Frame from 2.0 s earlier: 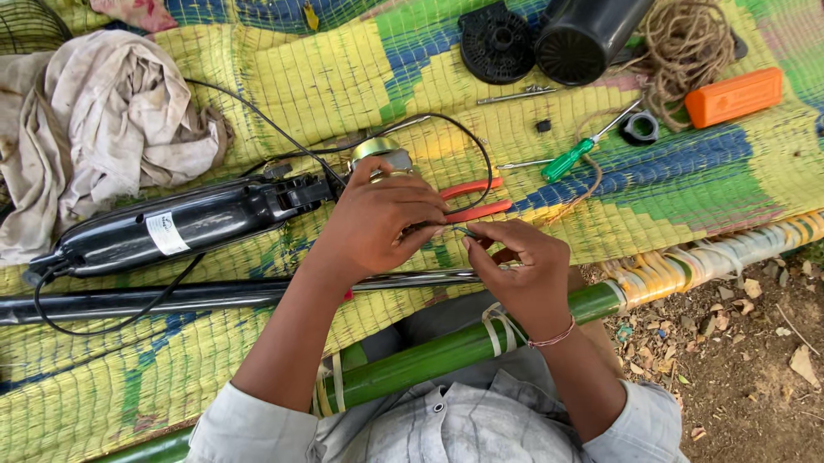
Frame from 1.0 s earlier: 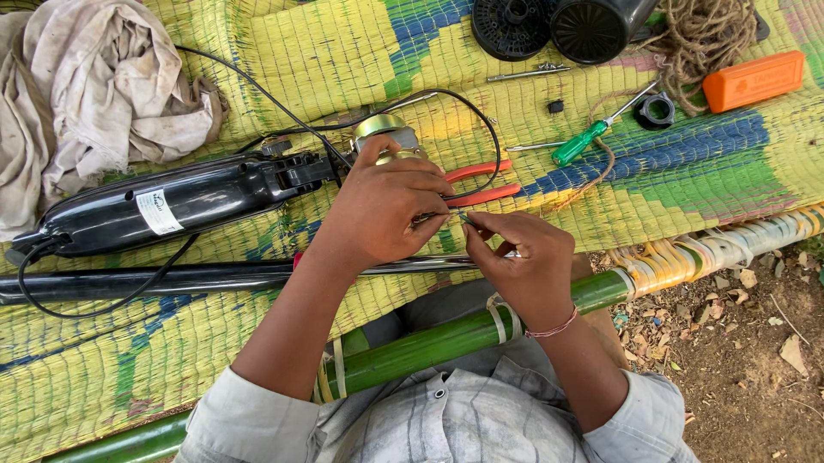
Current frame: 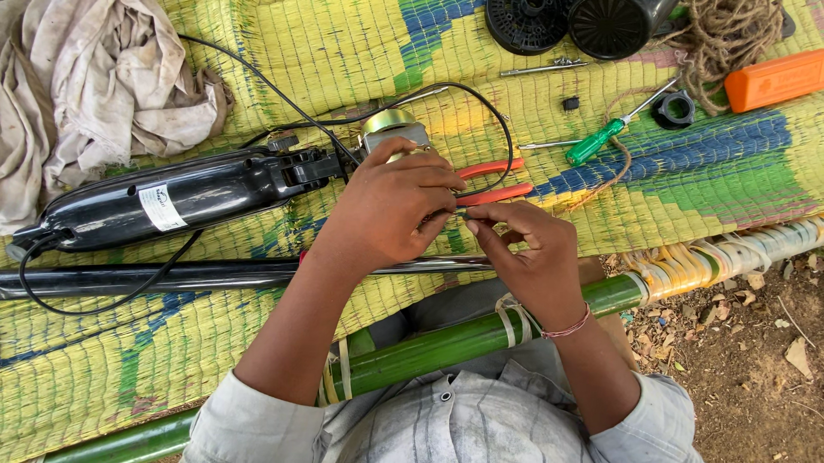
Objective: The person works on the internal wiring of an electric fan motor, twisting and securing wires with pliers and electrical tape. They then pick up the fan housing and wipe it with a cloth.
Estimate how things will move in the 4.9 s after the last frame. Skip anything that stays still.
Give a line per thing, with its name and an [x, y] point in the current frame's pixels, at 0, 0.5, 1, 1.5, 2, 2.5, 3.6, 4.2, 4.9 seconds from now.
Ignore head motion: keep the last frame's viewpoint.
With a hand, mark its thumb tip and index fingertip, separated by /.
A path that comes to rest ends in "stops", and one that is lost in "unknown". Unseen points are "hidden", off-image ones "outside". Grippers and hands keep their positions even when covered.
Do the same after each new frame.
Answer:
thin black looped motor wire: [484, 102] [488, 103] [489, 102] [489, 102] [485, 106] [483, 102] [481, 90] [483, 72] [464, 72]
left hand: [444, 217]/[448, 210] [444, 200]/[455, 195] [433, 205]/[448, 203] [457, 213]/[457, 203] [456, 210]/[457, 213] [448, 209]/[452, 211] [459, 205]/[462, 197] [444, 172]/[438, 175] [437, 168]/[435, 171]
right hand: [474, 222]/[476, 208] [473, 215]/[470, 196] [469, 219]/[481, 183] [481, 213]/[486, 206] [484, 213]/[490, 211] [472, 215]/[476, 203] [484, 209]/[491, 201] [511, 126]/[512, 122] [469, 155]/[471, 141]

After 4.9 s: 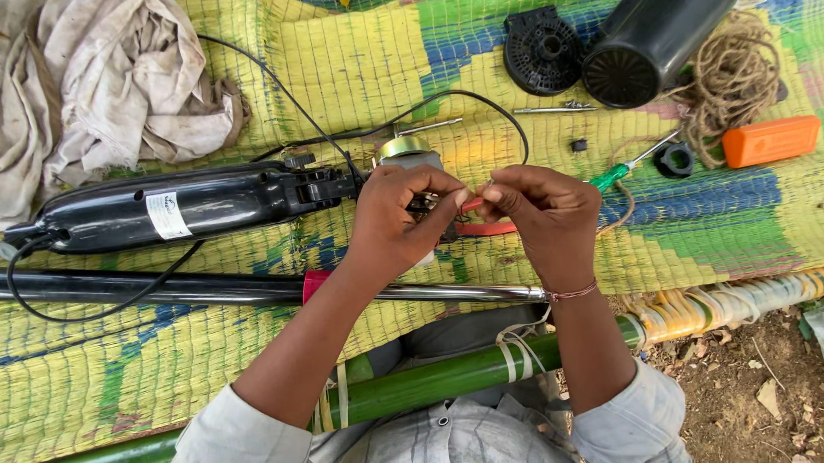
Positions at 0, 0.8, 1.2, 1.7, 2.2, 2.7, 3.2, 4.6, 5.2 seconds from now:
right hand: [491, 185]/[494, 172] [494, 187]/[496, 166] [511, 175]/[502, 157] [510, 181]/[512, 159] [489, 189]/[494, 169] [484, 197]/[491, 184] stops

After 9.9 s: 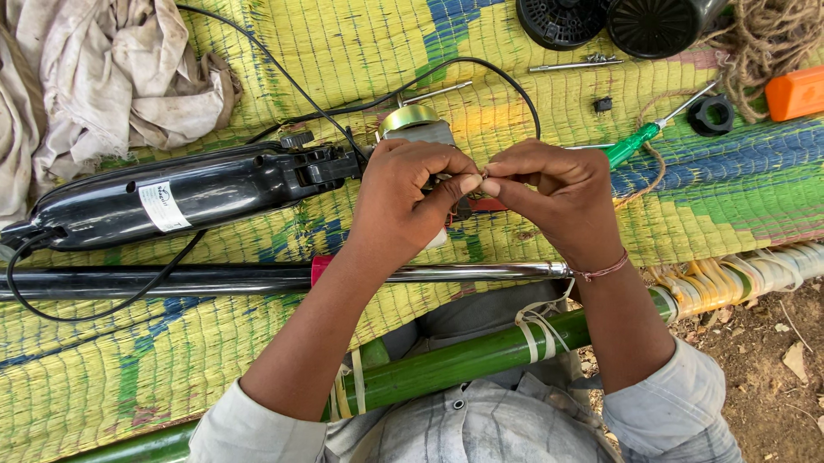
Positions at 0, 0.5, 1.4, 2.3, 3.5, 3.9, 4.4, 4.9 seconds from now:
thin black looped motor wire: [506, 76] [508, 76] [510, 80] [524, 81] [524, 86] [530, 89] stops
left hand: [476, 181]/[471, 183] [477, 180]/[471, 188] [478, 187]/[476, 191] [476, 175]/[474, 179] [482, 207]/[485, 197] [485, 207]/[497, 196] [488, 210]/[505, 201] [493, 212]/[507, 207]
right hand: [491, 187]/[493, 171] [493, 186]/[495, 175] [496, 196]/[489, 177] [480, 195]/[488, 172] [515, 211]/[510, 199] [519, 215]/[527, 200] [527, 216]/[521, 209] [525, 212]/[520, 209]

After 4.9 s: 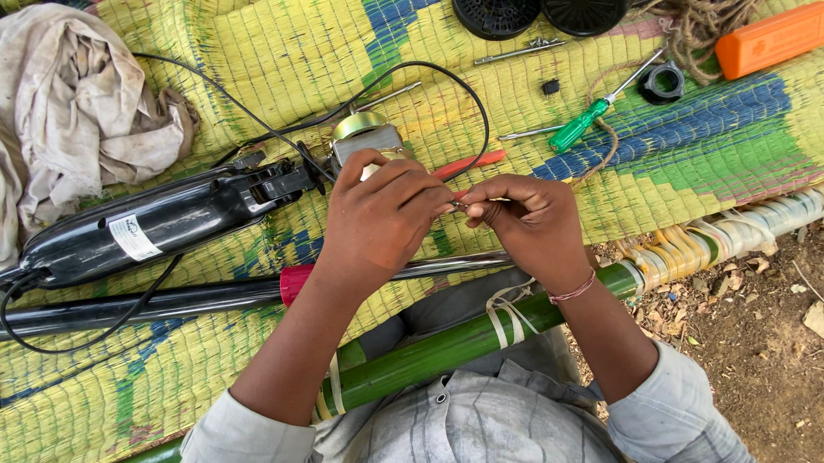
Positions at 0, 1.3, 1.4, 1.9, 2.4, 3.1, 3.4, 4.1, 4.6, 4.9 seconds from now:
thin black looped motor wire: [458, 81] [461, 83] [462, 86] [467, 89] [467, 95] [467, 87] [465, 92] [461, 94] [459, 90] [463, 87]
right hand: [475, 202]/[468, 199] [461, 184]/[453, 180] [463, 191]/[456, 183] [474, 190]/[469, 190] [475, 190]/[467, 189] [460, 204]/[459, 203] [454, 208]/[457, 205] [468, 202]/[456, 191] [460, 215]/[453, 204] [463, 215]/[455, 209]

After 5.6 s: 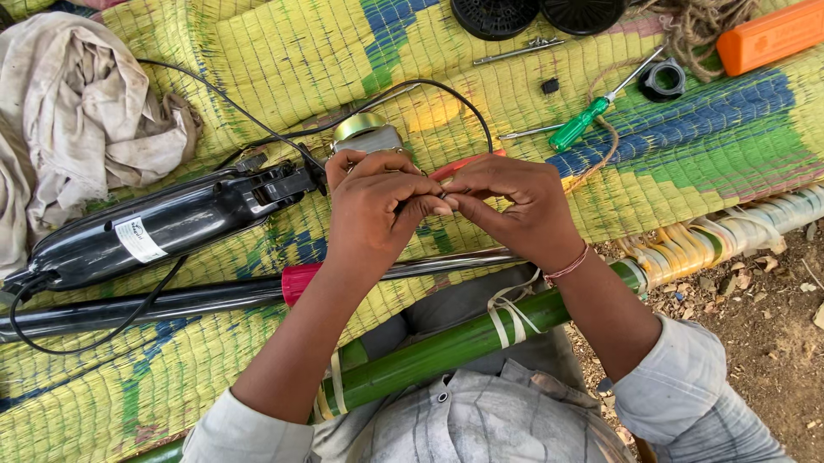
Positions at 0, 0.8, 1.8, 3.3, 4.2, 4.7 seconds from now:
thin black looped motor wire: [458, 95] [456, 92] [458, 92] [450, 78] stops
left hand: [440, 200]/[436, 190] [440, 205]/[437, 181] [420, 198]/[439, 193] [419, 200]/[436, 202] [433, 199]/[433, 189] [436, 199]/[434, 197]
right hand: [452, 198]/[448, 183] [457, 178]/[450, 171] [462, 196]/[448, 187] [454, 192]/[452, 193] [463, 186]/[446, 182] [454, 198]/[450, 190]

